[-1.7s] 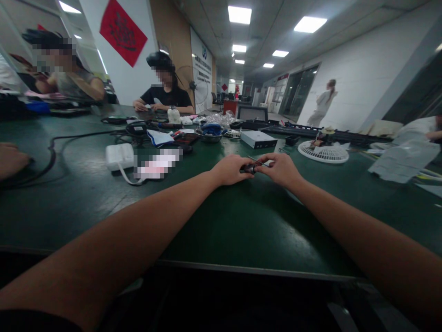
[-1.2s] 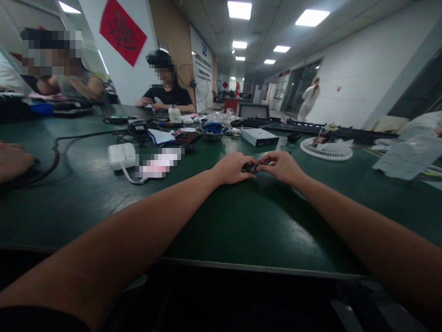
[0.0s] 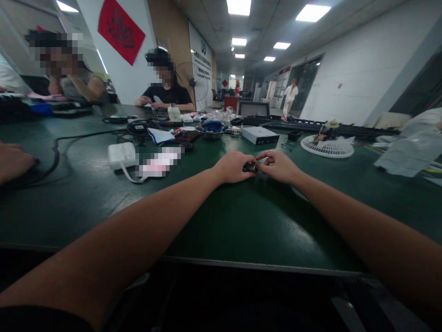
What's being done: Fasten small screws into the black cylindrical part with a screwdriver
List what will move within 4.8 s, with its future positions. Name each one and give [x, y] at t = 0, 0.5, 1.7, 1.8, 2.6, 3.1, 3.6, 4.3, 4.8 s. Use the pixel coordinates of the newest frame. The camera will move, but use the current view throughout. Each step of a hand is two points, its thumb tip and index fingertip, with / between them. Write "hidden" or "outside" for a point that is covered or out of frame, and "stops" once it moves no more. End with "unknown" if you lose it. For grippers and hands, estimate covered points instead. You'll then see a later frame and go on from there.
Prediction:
black cylindrical part: [249, 167] [243, 162] [245, 161] [245, 161] [245, 162] [244, 159] [245, 158] [251, 164] [254, 162]
small red-handled screwdriver: [264, 160] [262, 162] [264, 162] [263, 164] [265, 163] [273, 153] [267, 157] stops
left hand: [255, 175]/[256, 165] [246, 167]/[246, 160] [247, 166]/[250, 160] [247, 167]/[250, 161] [247, 167]/[251, 160] [246, 164]/[247, 156] [250, 164]/[248, 155] [255, 173]/[258, 162] [256, 168]/[262, 158]
right hand: [257, 167]/[256, 162] [262, 165]/[256, 163] [262, 165]/[258, 165] [260, 167]/[256, 167] [261, 166]/[257, 166] [268, 159]/[267, 160] [263, 161]/[263, 158] [257, 166]/[260, 160] [255, 163]/[258, 159]

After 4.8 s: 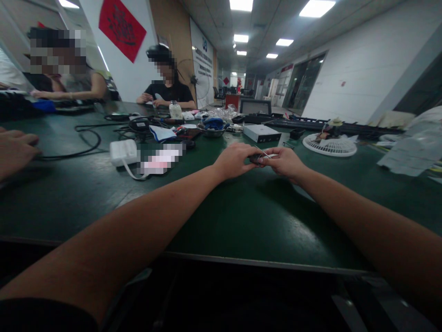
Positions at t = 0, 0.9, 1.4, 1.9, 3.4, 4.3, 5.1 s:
black cylindrical part: [256, 160] [251, 161] [246, 158] [247, 159] [247, 158] [252, 164] [256, 158]
left hand: [257, 165]/[264, 156] [252, 166]/[256, 158] [246, 163]/[250, 156] [247, 162]/[251, 156] [250, 163]/[250, 155] [255, 172]/[258, 163] [258, 165]/[259, 157]
right hand: [257, 161]/[259, 157] [263, 162]/[263, 157] [264, 163]/[259, 160] [263, 165]/[262, 166] [258, 161]/[257, 157] [258, 165]/[261, 163] [258, 158]/[265, 169]

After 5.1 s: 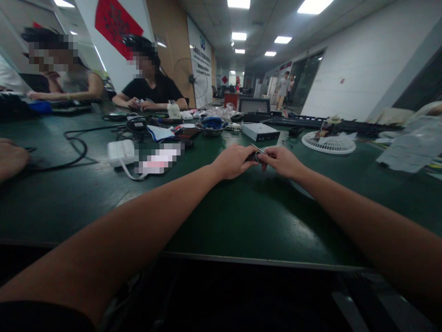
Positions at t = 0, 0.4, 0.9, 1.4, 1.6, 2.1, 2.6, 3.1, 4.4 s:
black cylindrical part: [255, 157] [255, 160] [256, 165] [244, 159] [244, 160] [247, 161] [248, 163] [247, 162] [252, 162]
small red-handled screwdriver: [262, 152] [266, 157] [268, 159] [264, 160] [265, 160] [265, 159] [264, 162] [266, 163] [269, 151]
small black end cap: hidden hidden hidden hidden hidden hidden hidden [259, 174] [258, 163]
left hand: [257, 163]/[257, 156] [257, 166]/[259, 159] [257, 172]/[262, 162] [246, 163]/[246, 155] [247, 164]/[247, 156] [248, 165]/[250, 158] [249, 166]/[251, 160] [250, 166]/[250, 158] [256, 169]/[260, 161]
right hand: [257, 156]/[263, 168] [258, 161]/[262, 171] [257, 166]/[260, 165] [267, 162]/[261, 160] [264, 164]/[258, 161] [265, 163]/[258, 161] [263, 167]/[259, 167] [257, 168]/[264, 172] [259, 164]/[263, 160]

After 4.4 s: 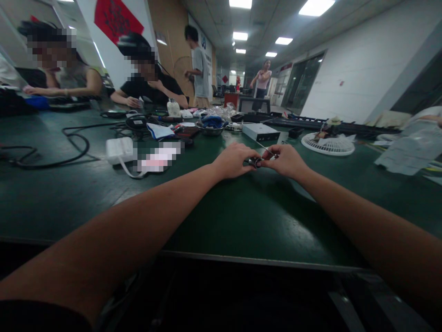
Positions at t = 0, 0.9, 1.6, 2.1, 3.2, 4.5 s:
black cylindrical part: [252, 161] [253, 163] [243, 156] stops
small red-handled screwdriver: [269, 151] [268, 157] [265, 157] stops
left hand: [256, 169]/[260, 161] [255, 170]/[262, 161] [243, 158]/[244, 152] stops

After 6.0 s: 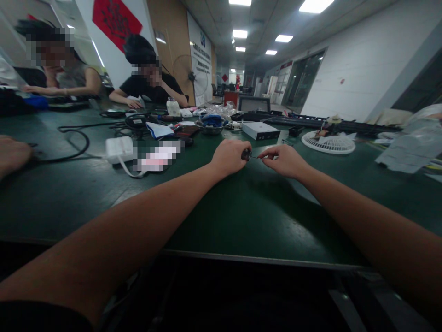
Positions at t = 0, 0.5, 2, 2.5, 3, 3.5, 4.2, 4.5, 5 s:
small red-handled screwdriver: [265, 157] [263, 159] [262, 157] [263, 159] [263, 158] [264, 159] [272, 158] [278, 157] [276, 143]
right hand: [265, 160]/[258, 159] [266, 163]/[257, 162] [262, 161]/[256, 160] [263, 163]/[256, 162] [263, 162]/[257, 161] [263, 162]/[257, 161] [265, 161]/[271, 165] [266, 170]/[279, 168] [263, 162]/[278, 154]

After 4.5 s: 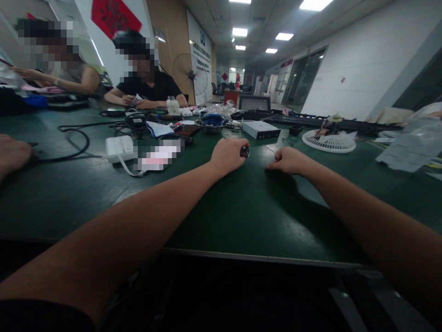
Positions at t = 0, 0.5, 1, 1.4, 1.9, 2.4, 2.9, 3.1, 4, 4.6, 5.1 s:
black cylindrical part: [244, 151] [247, 154] [252, 155] [253, 156] [244, 154] [248, 156] [248, 155] [249, 156] [243, 154] [248, 156] [252, 159]
small red-handled screwdriver: [278, 156] [277, 142] [277, 144] [274, 146] [265, 156] [266, 157] [265, 156] [268, 153] stops
left hand: [244, 155]/[248, 148] [247, 157]/[252, 151] [255, 162]/[258, 154] [256, 162]/[261, 156] [245, 158]/[247, 151] [249, 161]/[253, 155] [248, 159]/[254, 154] [249, 159]/[255, 153] [244, 158]/[247, 150] [249, 161]/[253, 155] [253, 166]/[258, 160]
right hand: [267, 169]/[279, 167] [264, 161]/[279, 152] [261, 157]/[278, 154] [257, 158]/[273, 156] [266, 158]/[261, 157] [265, 161]/[260, 160] [264, 161]/[259, 160] [267, 157]/[262, 157] [257, 160]/[266, 162] [258, 160]/[259, 157] [257, 164]/[262, 156]

